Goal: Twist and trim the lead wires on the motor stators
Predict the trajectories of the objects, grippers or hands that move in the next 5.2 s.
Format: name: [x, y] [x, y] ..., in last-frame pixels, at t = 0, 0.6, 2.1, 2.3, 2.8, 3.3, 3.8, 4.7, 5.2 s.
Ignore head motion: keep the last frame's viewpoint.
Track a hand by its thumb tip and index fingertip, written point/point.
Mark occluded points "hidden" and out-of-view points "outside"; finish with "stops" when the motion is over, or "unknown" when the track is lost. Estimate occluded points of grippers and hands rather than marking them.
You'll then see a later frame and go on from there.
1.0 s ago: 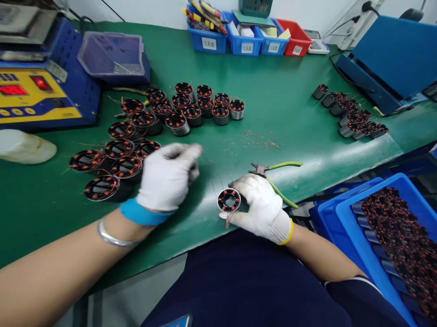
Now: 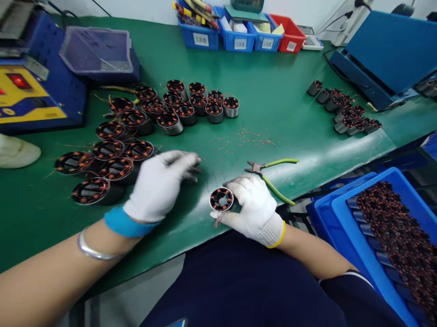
green-handled cutting pliers: [265, 173] [265, 173] [265, 173] [269, 170] [257, 173] [250, 173] [248, 170] [237, 165] [269, 169]
left hand: [199, 155]/[198, 159] [233, 201]/[220, 163] [230, 185]/[225, 160] [230, 184]/[225, 160] [231, 185]/[226, 159] [231, 184]/[227, 158] [231, 184]/[227, 157] [222, 184]/[220, 154] [202, 164]/[189, 135]
right hand: [214, 215]/[223, 190] [220, 179]/[220, 181] [282, 199]/[273, 163] [283, 181]/[277, 165] [276, 186]/[259, 158] [271, 182]/[252, 158] [268, 177]/[253, 161] [256, 167]/[242, 153] [259, 191]/[260, 159]

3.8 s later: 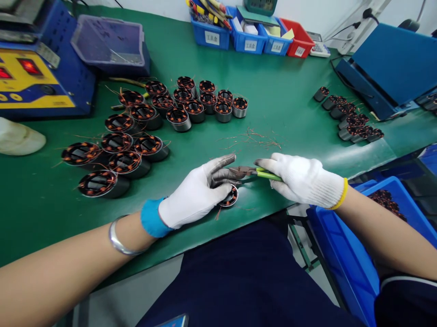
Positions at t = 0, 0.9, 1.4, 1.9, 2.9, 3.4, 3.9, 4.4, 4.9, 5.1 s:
green-handled cutting pliers: [255, 172] [245, 166] [275, 171] [280, 159] stops
copper-wound motor stator: [228, 195] [227, 194] [226, 194] [298, 144] [345, 139] stops
copper-wound motor stator: [150, 147] [150, 147] [150, 147] [151, 147] [204, 174] [219, 178] [221, 178] [217, 180] [215, 181] [217, 185]
left hand: [240, 184]/[235, 157] [230, 184]/[228, 154] [212, 163]/[200, 133] [170, 159]/[149, 143] [224, 184]/[202, 139] [230, 186]/[213, 141] [232, 188]/[213, 140] [226, 190]/[219, 144] [228, 188]/[227, 171] [225, 188]/[229, 183]
right hand: [274, 179]/[260, 163] [263, 169]/[250, 154] [265, 193]/[268, 161] [291, 153]/[295, 146] [239, 163]/[235, 152] [236, 166]/[236, 164] [227, 168]/[229, 156] [245, 181]/[243, 179] [231, 186]/[229, 179] [248, 186]/[241, 185]

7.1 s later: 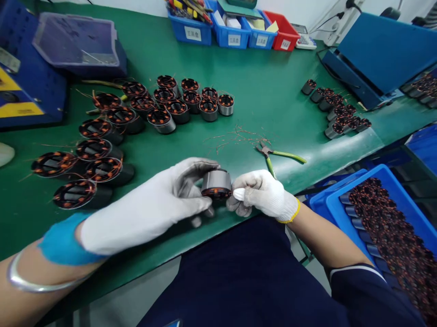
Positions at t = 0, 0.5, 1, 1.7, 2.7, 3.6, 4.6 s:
green-handled cutting pliers: [270, 155] [270, 155] [270, 155] [270, 155] [270, 155] [267, 158] [231, 178]
copper-wound motor stator: [216, 185] [220, 201] [224, 215] [213, 201] [204, 182] [197, 178] [195, 172]
left hand: [219, 197]/[221, 173] [215, 180]/[217, 209] [209, 207]/[199, 207] [221, 209]/[229, 191] [213, 188]/[206, 173] [207, 169]/[206, 176] [207, 169]/[211, 170]
right hand: [233, 193]/[233, 199] [240, 199]/[243, 203] [243, 204]/[243, 207] [229, 202]/[236, 206] [276, 184]/[281, 148] [266, 179]/[257, 150] [241, 201]/[227, 180]

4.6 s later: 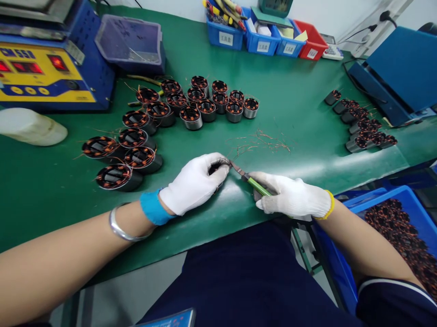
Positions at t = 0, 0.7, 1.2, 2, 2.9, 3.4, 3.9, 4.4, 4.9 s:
green-handled cutting pliers: [251, 181] [262, 174] [276, 165] stops
copper-wound motor stator: [217, 170] [225, 186] [243, 180] [243, 181] [245, 181] [241, 184] [243, 180] [236, 192] [235, 192]
left hand: [229, 168]/[231, 169] [231, 191]/[225, 179] [246, 196]/[223, 188] [238, 184]/[233, 180] [222, 164]/[215, 170] [227, 167]/[217, 172] [236, 165]/[229, 162] [243, 186]/[240, 188] [240, 174]/[230, 150]
right hand: [258, 204]/[244, 181] [238, 192]/[245, 153] [241, 184]/[239, 163] [238, 193]/[247, 167] [244, 187]/[246, 168] [239, 189]/[243, 172] [242, 183]/[242, 174] [228, 205]/[238, 185] [228, 207]/[238, 187]

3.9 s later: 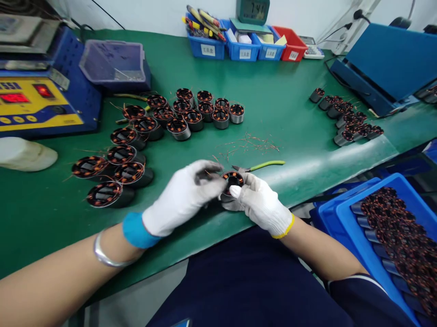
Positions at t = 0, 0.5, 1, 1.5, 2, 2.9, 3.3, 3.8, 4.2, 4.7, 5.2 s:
green-handled cutting pliers: [250, 170] [250, 170] [250, 170] [250, 170] [250, 170] [250, 170] [250, 170] [250, 170] [250, 170] [250, 170] [260, 174]
copper-wound motor stator: [232, 184] [228, 196] [227, 197] [225, 196] [227, 184] [237, 192] [229, 204] stops
left hand: [222, 171]/[217, 168] [233, 189]/[232, 192] [229, 178]/[219, 156] [233, 178]/[216, 151] [222, 170]/[205, 145] unknown
right hand: [228, 187]/[232, 178] [222, 210]/[230, 189] [221, 212]/[230, 192] [223, 209]/[231, 193] [226, 204]/[228, 152] [235, 213]/[243, 163] [223, 223]/[234, 172] [226, 188]/[226, 189] [230, 226]/[235, 195] [261, 214]/[256, 156] [272, 183]/[274, 172]

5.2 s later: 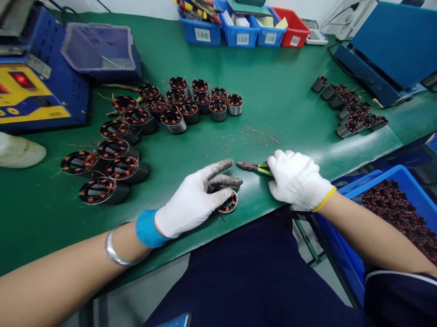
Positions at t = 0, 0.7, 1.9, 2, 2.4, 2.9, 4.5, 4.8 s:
green-handled cutting pliers: [259, 168] [256, 180] [249, 172] [249, 169] [240, 171] [239, 173] [276, 168] [276, 168]
copper-wound motor stator: [227, 201] [227, 201] [231, 200] [231, 200] [233, 199] [233, 199] [343, 129] [343, 129]
copper-wound motor stator: [126, 170] [126, 170] [126, 170] [126, 170] [126, 170] [126, 170] [126, 163] [173, 168]
left hand: [238, 190]/[229, 163] [237, 190]/[229, 161] [237, 190]/[228, 157] [237, 191]/[229, 156] [235, 191]/[227, 154] [233, 191]/[227, 153] [143, 169]/[134, 143] [187, 179]/[176, 135]
right hand: [272, 177]/[274, 166] [274, 188]/[256, 168] [259, 176]/[248, 164] [258, 174]/[247, 161] [253, 173]/[242, 156] [248, 169]/[244, 159] [281, 171]/[283, 149] [274, 173]/[272, 158]

